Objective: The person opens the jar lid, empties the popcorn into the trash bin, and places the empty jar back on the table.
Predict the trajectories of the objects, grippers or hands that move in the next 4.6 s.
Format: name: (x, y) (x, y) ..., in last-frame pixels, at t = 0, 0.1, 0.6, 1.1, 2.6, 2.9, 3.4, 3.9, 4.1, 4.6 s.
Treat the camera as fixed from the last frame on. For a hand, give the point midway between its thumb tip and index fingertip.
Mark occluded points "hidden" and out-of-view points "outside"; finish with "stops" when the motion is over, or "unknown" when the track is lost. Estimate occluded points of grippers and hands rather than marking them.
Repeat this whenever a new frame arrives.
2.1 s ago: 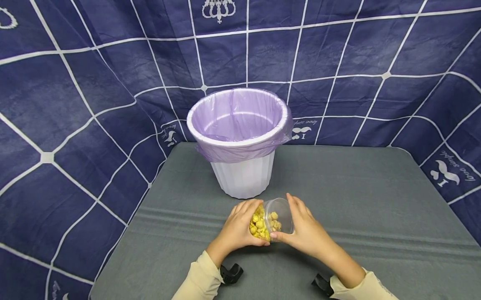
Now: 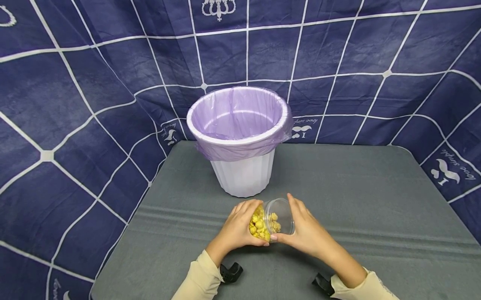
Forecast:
clear round jar lid: (280, 217) (281, 218) (281, 222) (299, 204) (327, 205) stops
yellow popcorn: (263, 223) (263, 223) (263, 225) (262, 224) (262, 224) (262, 224) (261, 224) (261, 225) (261, 225) (254, 220)
right hand: (278, 216) (277, 218) (275, 226) (296, 206) (326, 205) (327, 187) (316, 153) (301, 124) (296, 116) (288, 113)

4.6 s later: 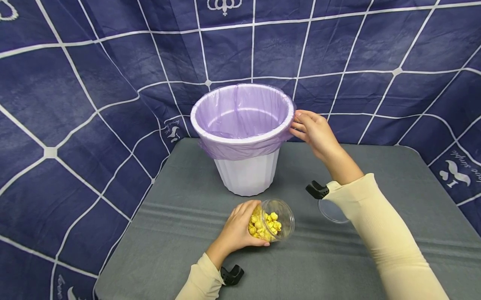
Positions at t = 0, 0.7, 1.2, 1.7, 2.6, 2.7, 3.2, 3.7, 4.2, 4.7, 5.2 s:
clear plastic jar: (264, 216) (253, 209) (219, 192) (190, 162) (195, 88) (198, 84) (212, 81) (213, 86) (218, 79) stops
yellow popcorn: (258, 220) (248, 213) (219, 197) (191, 169) (188, 102) (191, 98) (205, 91) (220, 96) (226, 102) hidden hidden
right hand: (294, 112) (286, 115) stops

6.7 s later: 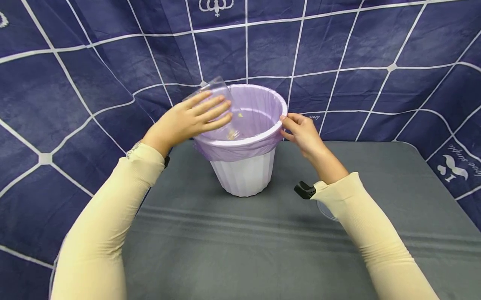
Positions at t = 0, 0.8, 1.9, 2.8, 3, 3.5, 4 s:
clear plastic jar: hidden (206, 82) (208, 95) (254, 167) (260, 182) (265, 204) (269, 208)

